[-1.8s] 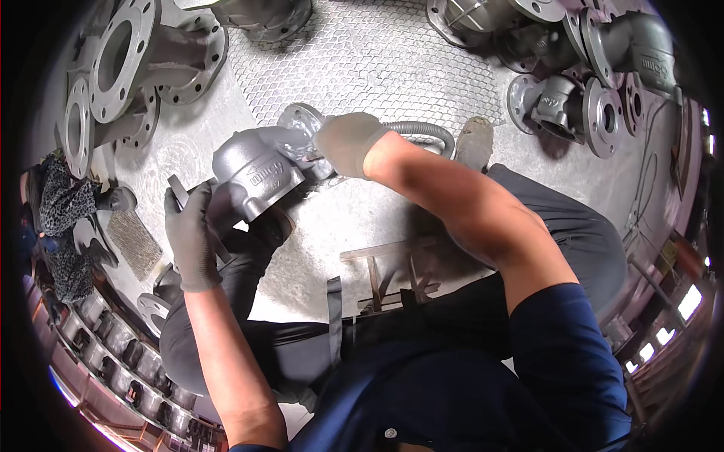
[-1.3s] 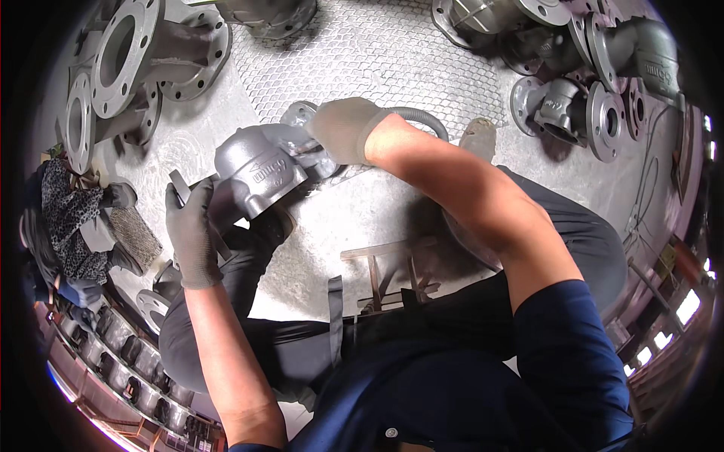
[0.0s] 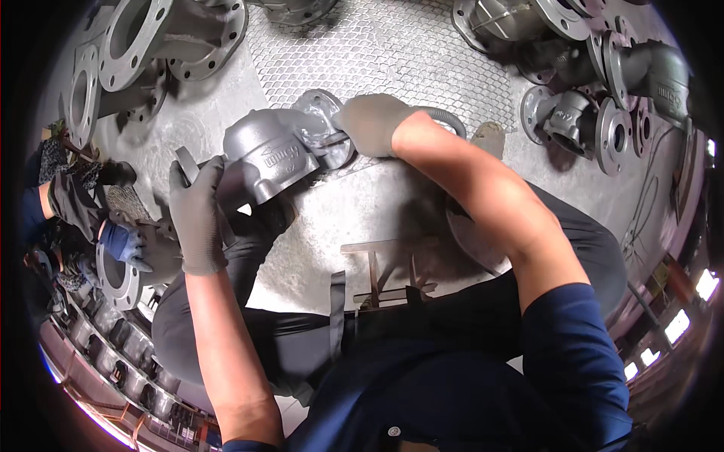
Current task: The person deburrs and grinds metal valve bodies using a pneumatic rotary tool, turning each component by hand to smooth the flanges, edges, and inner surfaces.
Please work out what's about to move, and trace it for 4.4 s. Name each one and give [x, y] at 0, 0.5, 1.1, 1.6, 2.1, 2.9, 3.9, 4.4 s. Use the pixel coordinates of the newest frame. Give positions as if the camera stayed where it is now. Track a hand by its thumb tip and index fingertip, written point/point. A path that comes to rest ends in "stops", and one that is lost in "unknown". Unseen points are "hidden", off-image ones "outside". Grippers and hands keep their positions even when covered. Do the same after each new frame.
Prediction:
gray flanged valve body: [271, 154] [272, 156] [270, 154] [271, 150] [268, 149] [265, 148] [278, 155] [328, 141]
pneumatic rotary grinder: [335, 139] [335, 129] [340, 134] [353, 137] [356, 144] [367, 142] [413, 112] [481, 142]
left hand: [218, 163]/[183, 158] [216, 166]/[189, 149] [218, 163]/[191, 147] [222, 148]/[196, 152] [209, 138]/[203, 151] [239, 168]/[191, 156] [265, 186]/[254, 184] [352, 125]/[344, 74]
right hand: [361, 132]/[350, 132] [358, 109]/[335, 115] [362, 118]/[345, 121] [373, 148]/[367, 143] [373, 154]/[367, 150] [379, 148]/[375, 143] [430, 135]/[420, 113] [499, 183]/[493, 137]

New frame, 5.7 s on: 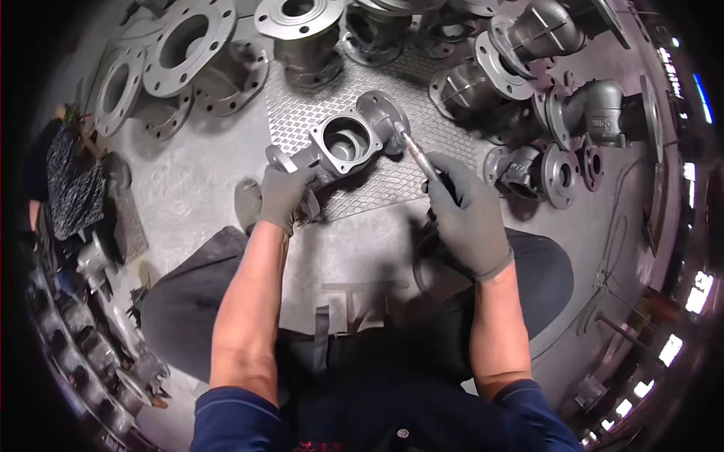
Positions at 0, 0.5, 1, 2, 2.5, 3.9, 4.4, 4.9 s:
gray flanged valve body: [343, 148] [300, 204] [292, 204] [350, 177] [351, 179] [348, 174] [343, 175] [339, 174]
pneumatic rotary grinder: [420, 157] [380, 186] [325, 181] [408, 131] [408, 137] [348, 172] [374, 167] [444, 163]
left hand: [313, 173]/[299, 170] [284, 249]/[235, 199] [316, 243]/[266, 192] [331, 224]/[325, 221] [331, 225]/[329, 221] [331, 216]/[330, 206] [332, 226]/[318, 222] [375, 207]/[368, 148]
right hand: [433, 187]/[432, 163] [394, 203]/[385, 183] [328, 201]/[329, 179] [391, 148]/[393, 148] [392, 154]/[395, 157] [370, 187]/[371, 182] [389, 181]/[387, 163] [448, 188]/[448, 166]

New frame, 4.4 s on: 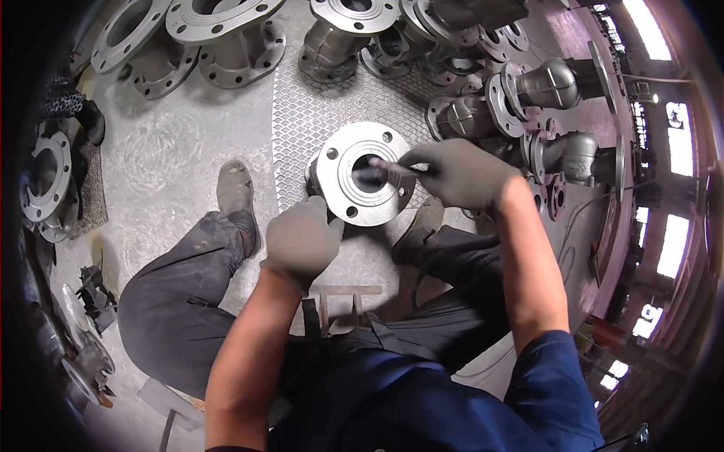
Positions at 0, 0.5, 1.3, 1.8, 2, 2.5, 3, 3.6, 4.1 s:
gray flanged valve body: [360, 173] [351, 172] [281, 198] [284, 188] [288, 184] [288, 187] [289, 181] [315, 191] [304, 189]
pneumatic rotary grinder: [398, 171] [451, 179] [389, 175] [383, 174] [389, 176] [359, 196] [342, 193] [367, 198] [360, 218]
left hand: [342, 221]/[323, 216] [376, 210]/[384, 153] [255, 242]/[211, 176] [257, 221]/[211, 163] [273, 221]/[218, 162] [265, 230]/[232, 168] [271, 222]/[236, 162] [310, 218]/[257, 158] [290, 219]/[243, 157]
right hand: [414, 185]/[408, 169] [454, 200]/[452, 182] [396, 191]/[389, 169] [391, 188]/[382, 175] [396, 192]/[389, 179] [366, 205]/[357, 183] [352, 208]/[341, 188] [373, 211]/[366, 188] [371, 224]/[354, 211]

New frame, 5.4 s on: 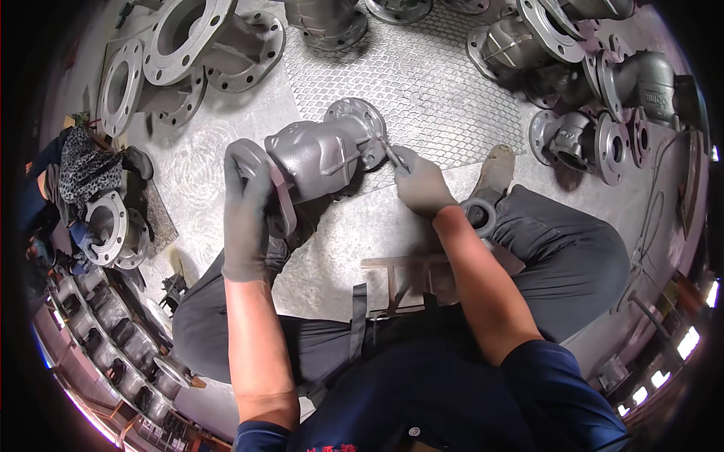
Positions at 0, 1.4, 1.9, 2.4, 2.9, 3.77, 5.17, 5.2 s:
gray flanged valve body: [313, 158] [310, 176] [304, 175] [340, 177] [347, 141] [201, 271] hidden hidden
pneumatic rotary grinder: [394, 156] [388, 166] [397, 157] [448, 105] [471, 94] [460, 133] [554, 132] [548, 133]
left hand: [267, 169]/[242, 151] [267, 166]/[253, 164] [278, 166]/[258, 162] [366, 211]/[377, 155] [357, 194]/[393, 121] [199, 267]/[166, 274] unknown
right hand: [398, 167]/[393, 149] [396, 175]/[384, 161] [405, 168]/[397, 149] [449, 123]/[445, 97] [471, 116]/[469, 87] [457, 145]/[453, 115] [548, 190]/[525, 147] [544, 189]/[521, 145]

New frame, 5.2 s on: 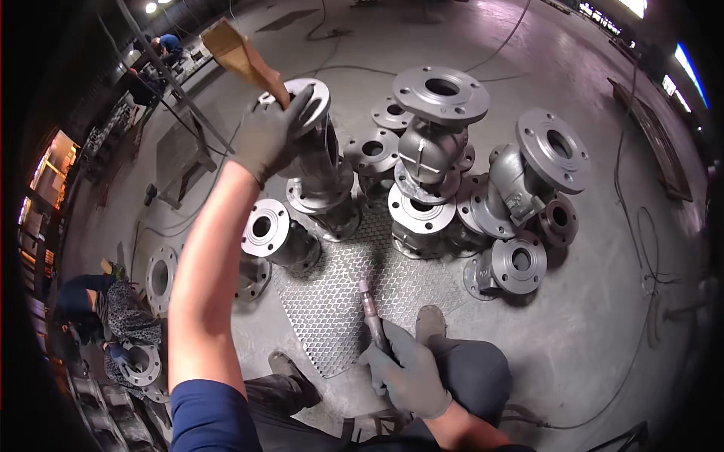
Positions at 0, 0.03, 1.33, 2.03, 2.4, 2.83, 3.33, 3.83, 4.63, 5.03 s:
pneumatic rotary grinder: [373, 319] [373, 320] [368, 327] [355, 331] [334, 339] [314, 349] [342, 323] [369, 320] [358, 323] [352, 333]
gray flanged valve body: [312, 150] [312, 149] [324, 361] [330, 370] [324, 370] [325, 381] [321, 372] stops
brown cardboard strip: [241, 59] [243, 57] [252, 361] [284, 386] [284, 380] [270, 393] [193, 405] [210, 400] [219, 395] [252, 388]
left hand: [299, 130]/[307, 90] [299, 129]/[307, 91] [314, 388]/[304, 354] [354, 396]/[330, 368] [355, 390]/[330, 363] [315, 381]/[312, 371] [214, 387]/[221, 378] [230, 411]/[221, 401] [264, 400]/[249, 383] [290, 381]/[287, 372]
right hand: [363, 352]/[362, 332] [363, 352]/[362, 331] [370, 350]/[366, 342] [352, 345]/[357, 321] [330, 357]/[335, 334] [311, 371]/[314, 353] [333, 342]/[338, 327] [364, 336]/[369, 328] [359, 342]/[362, 325] [352, 352]/[353, 332]

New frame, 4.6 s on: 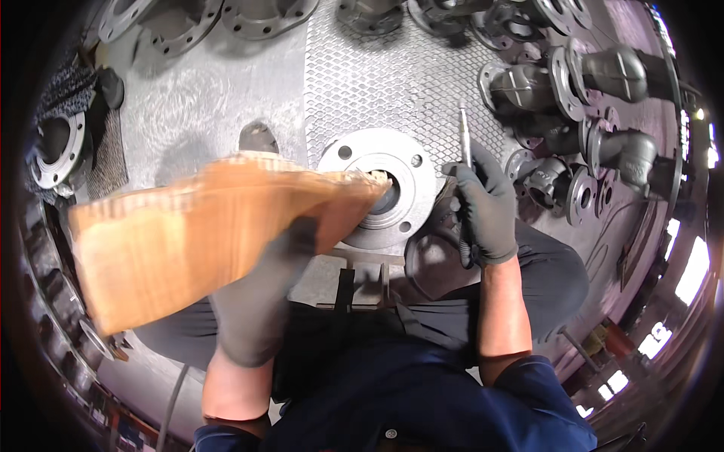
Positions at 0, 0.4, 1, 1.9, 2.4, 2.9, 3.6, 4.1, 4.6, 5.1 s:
pneumatic rotary grinder: [465, 141] [459, 149] [409, 159] [329, 142] [393, 166] [377, 168] [331, 198] [323, 192] [316, 189] [313, 189]
gray flanged valve body: [379, 189] [379, 189] [376, 194] [314, 176] [316, 170] [313, 152] [318, 168] stops
brown cardboard strip: [215, 232] [278, 181] [335, 146] [185, 178] [167, 182] [165, 184] [186, 218] stops
left hand: [291, 227]/[255, 176] [343, 191]/[333, 168] [362, 177]/[342, 164] [302, 211]/[268, 154] [273, 210]/[244, 156] [284, 195]/[239, 151] [325, 223]/[271, 175] [320, 216]/[270, 175] [318, 211]/[266, 170] [319, 206]/[265, 169]
right hand: [459, 168]/[459, 144] [450, 177]/[452, 147] [406, 183]/[410, 139] [331, 163]/[332, 153] [399, 187]/[392, 162] [388, 187]/[375, 157] [348, 230]/[324, 187] [332, 229]/[321, 183] [329, 225]/[322, 181] [327, 224]/[316, 182]

